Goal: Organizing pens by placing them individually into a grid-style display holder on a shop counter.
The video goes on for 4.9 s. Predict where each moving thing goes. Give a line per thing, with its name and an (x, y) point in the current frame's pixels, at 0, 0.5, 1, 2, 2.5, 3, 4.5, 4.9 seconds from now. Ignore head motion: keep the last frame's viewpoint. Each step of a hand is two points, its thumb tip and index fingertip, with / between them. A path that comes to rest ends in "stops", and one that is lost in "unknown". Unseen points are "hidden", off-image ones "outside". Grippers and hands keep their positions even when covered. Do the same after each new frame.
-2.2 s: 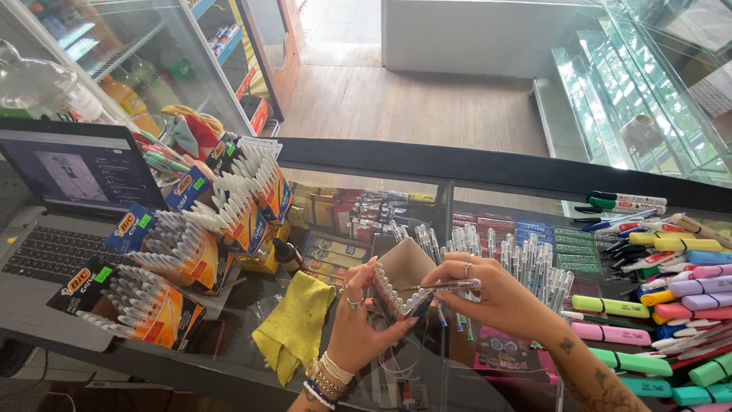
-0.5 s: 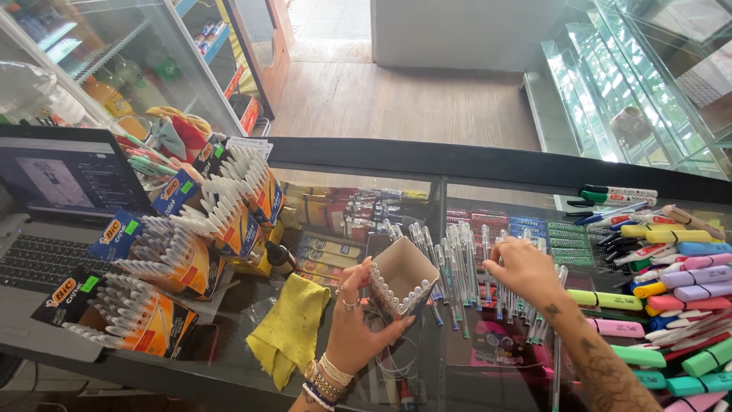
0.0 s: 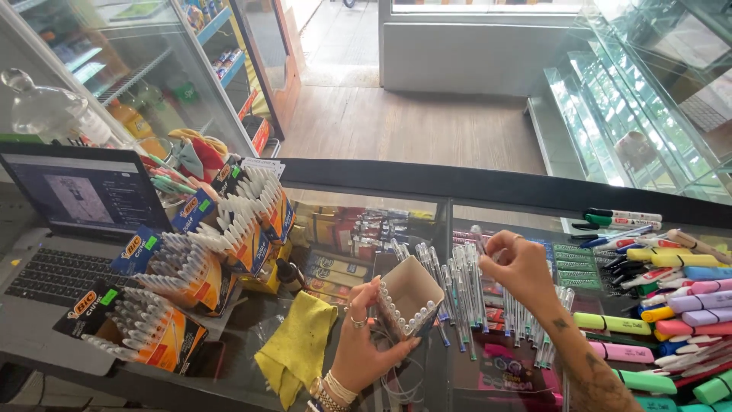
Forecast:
clear gel pen: (483, 254) (457, 292) (439, 310) hidden hidden hidden hidden hidden
clear gel pen: hidden hidden hidden hidden hidden (483, 290) (448, 304) (443, 305)
right hand: (482, 261)/(485, 260) (443, 300)/(441, 287) (427, 341)/(428, 318) (524, 232)/(494, 245) (477, 279)/(480, 274) (486, 283)/(480, 270) (455, 300)/(440, 310) (444, 294)/(443, 300)

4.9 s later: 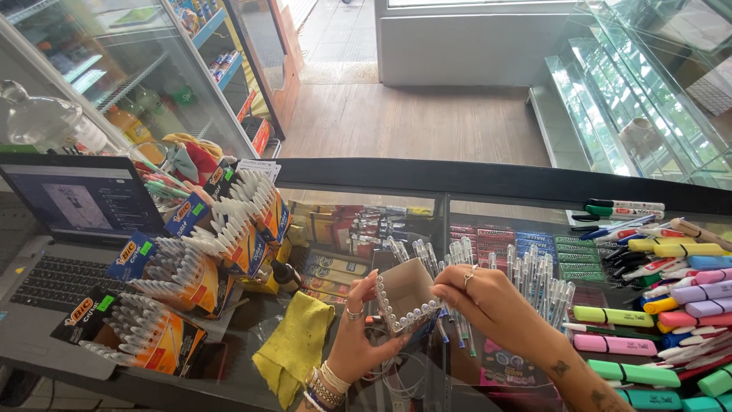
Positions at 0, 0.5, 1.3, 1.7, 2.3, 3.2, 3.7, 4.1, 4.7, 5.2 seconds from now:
open cardboard pen holder: (407, 299) (406, 299) (405, 325) (404, 317) (381, 312) (381, 310) (390, 307) (388, 305) (389, 303) (394, 304)
clear gel pen: hidden hidden hidden hidden (438, 285) (435, 279) (422, 320) (415, 317) (420, 295) hidden
left hand: (406, 337)/(375, 275) (405, 335)/(374, 275) (418, 375)/(392, 303) (392, 351)/(380, 353) (387, 347)/(379, 346) (389, 347)/(381, 346) (400, 343)/(388, 343) (399, 337)/(402, 329) (398, 335)/(405, 324) (396, 334)/(404, 324)
right hand: (437, 290)/(438, 296) (433, 296)/(444, 316) (432, 338)/(435, 293) (471, 288)/(468, 275) (433, 285)/(437, 287) (429, 275)/(437, 274) (420, 346)/(434, 326) (420, 318)/(397, 316) (414, 320)/(415, 326) (444, 251)/(442, 251)

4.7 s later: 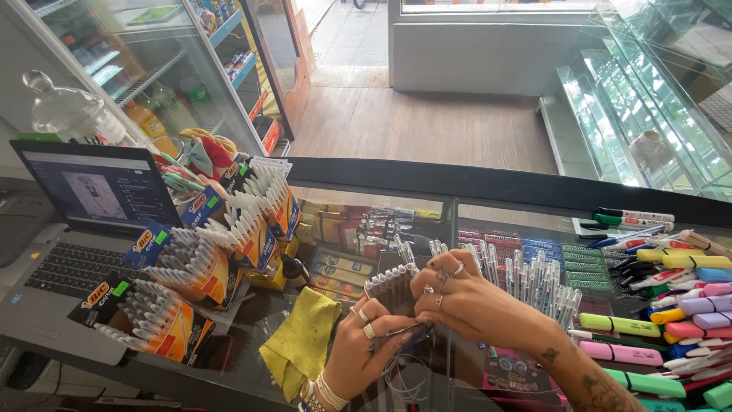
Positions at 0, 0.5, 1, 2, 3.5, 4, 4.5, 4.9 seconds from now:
clear gel pen: hidden hidden (434, 276) (434, 215) (430, 304) hidden hidden hidden
right hand: (421, 317)/(422, 324) (452, 252)/(450, 253) (420, 253)/(433, 254) (460, 207)/(457, 201) (420, 319)/(413, 321) (450, 246)/(445, 245) (426, 246)/(441, 248) (431, 235)/(440, 242)

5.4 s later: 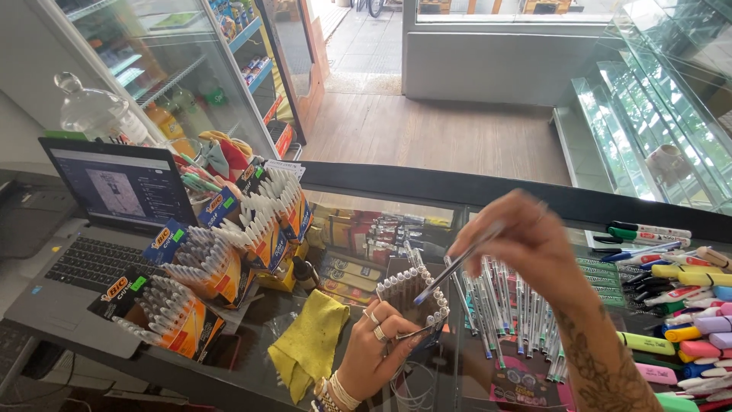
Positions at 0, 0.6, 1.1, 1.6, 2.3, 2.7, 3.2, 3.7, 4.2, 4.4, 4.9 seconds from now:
open cardboard pen holder: (412, 304) (410, 305) (408, 305) (407, 305) (407, 304) (392, 301) (389, 302) (394, 301) (414, 299) stops
clear gel pen: (457, 263) (441, 306) (441, 302) (437, 312) hidden hidden hidden hidden hidden hidden hidden
clear gel pen: hidden hidden hidden hidden hidden hidden (424, 285) (425, 252) (438, 275) (424, 311) (423, 321)
left hand: (414, 335)/(416, 333) (418, 334)/(410, 335) (415, 333)/(409, 335) (414, 334)/(410, 335) (404, 338)/(402, 333) (393, 337)/(393, 332) (391, 335)/(389, 333) (393, 333)/(394, 330) (408, 332)/(409, 328) (404, 330)/(405, 324) (401, 327)/(413, 318)
right hand: (475, 242)/(475, 233) (430, 316)/(417, 326) (428, 313)/(414, 318) (426, 316)/(415, 322) (469, 271)/(455, 251) (500, 279)/(501, 284) (408, 250)/(423, 250) (410, 226)/(414, 231) (463, 245)/(458, 235) (428, 291)/(410, 293) (425, 312)/(399, 323)

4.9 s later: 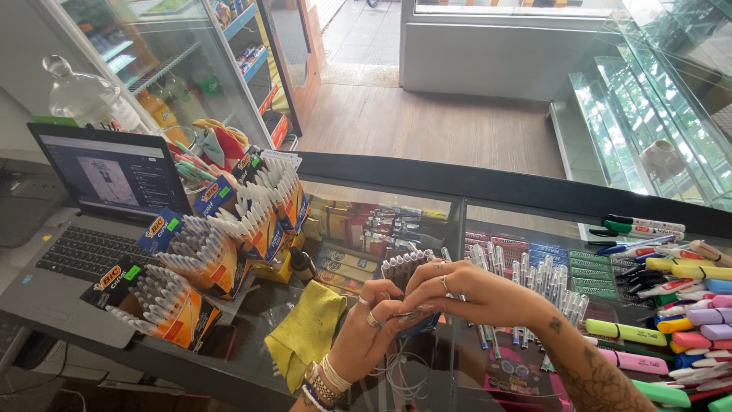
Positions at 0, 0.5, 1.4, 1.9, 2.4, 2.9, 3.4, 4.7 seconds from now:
clear gel pen: hidden hidden hidden (491, 275) (518, 220) (424, 303) (396, 314) hidden
left hand: (398, 316)/(410, 307) (399, 316)/(405, 313) (395, 316)/(399, 316) (394, 316)/(399, 316) (402, 323)/(406, 320) (394, 319)/(391, 312) (396, 321)/(387, 310) (384, 283)/(382, 264)
right hand: (423, 300)/(397, 311) (411, 314)/(408, 315) (512, 251)/(511, 250) (477, 254)/(497, 263) (515, 213)/(518, 218) (414, 312)/(403, 290) (396, 310)/(390, 309) (393, 272)/(403, 268)

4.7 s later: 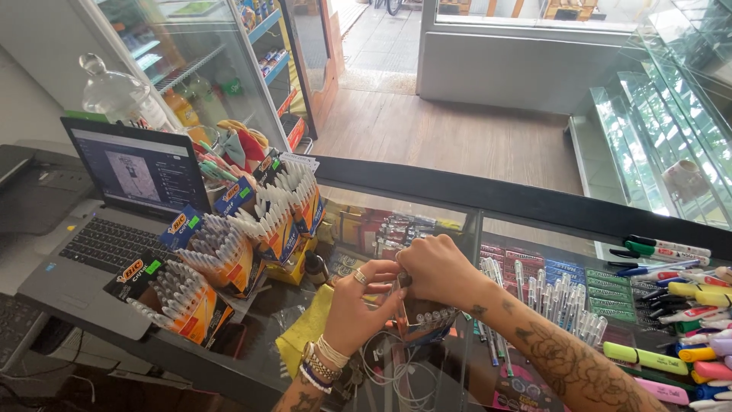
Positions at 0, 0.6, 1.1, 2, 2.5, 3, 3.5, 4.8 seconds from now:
clear gel pen: hidden hidden hidden (397, 273) (398, 264) (420, 293) (462, 344) (452, 366)
left hand: (403, 291)/(402, 272) (397, 289)/(395, 263) (394, 289)/(408, 270) (401, 280)/(401, 271) (390, 253)/(390, 224) (407, 290)/(403, 266) (460, 356)/(456, 330) (457, 375)/(445, 358)
right hand: (410, 280)/(420, 277) (412, 277)/(416, 277) (424, 282)/(409, 273) (425, 281)/(415, 272) (419, 292)/(401, 249) (447, 306)/(434, 294) (495, 372)/(486, 336) (527, 373)/(528, 386)

